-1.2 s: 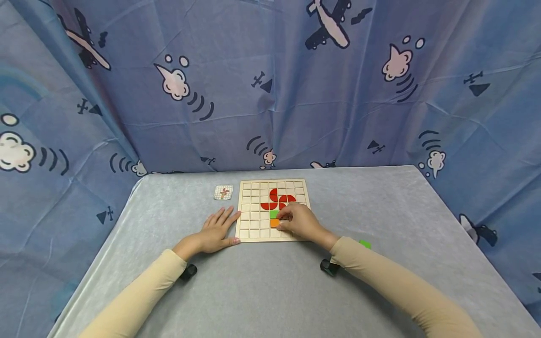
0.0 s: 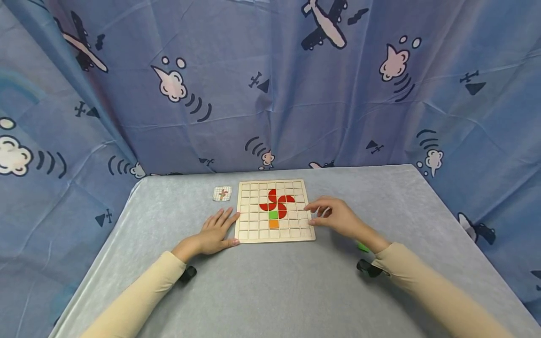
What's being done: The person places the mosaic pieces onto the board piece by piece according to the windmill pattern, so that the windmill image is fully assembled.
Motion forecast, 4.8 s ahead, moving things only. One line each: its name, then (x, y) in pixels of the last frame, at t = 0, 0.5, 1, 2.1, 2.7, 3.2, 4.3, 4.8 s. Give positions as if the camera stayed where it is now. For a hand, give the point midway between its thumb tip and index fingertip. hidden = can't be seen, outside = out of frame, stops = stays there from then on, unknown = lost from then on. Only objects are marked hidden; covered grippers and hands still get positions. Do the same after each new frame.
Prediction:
green square mosaic tile: (363, 247) (363, 247) (363, 247) (363, 245) (362, 246) (359, 245) (315, 229) (284, 228)
right hand: (316, 216) (360, 225) (371, 241) (372, 244) (371, 245) (369, 244) (325, 230) (296, 230)

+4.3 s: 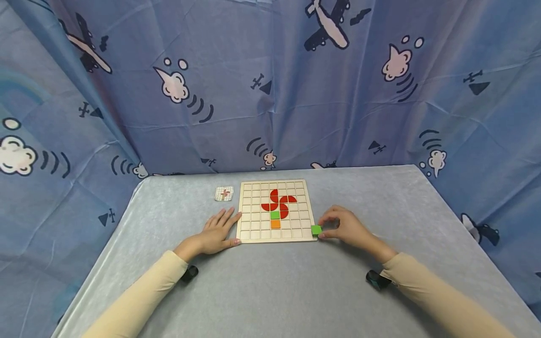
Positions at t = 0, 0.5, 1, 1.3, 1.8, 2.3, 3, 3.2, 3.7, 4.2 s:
green square mosaic tile: (316, 230) (286, 228) (276, 231) stops
right hand: (327, 231) (297, 231) (287, 233) stops

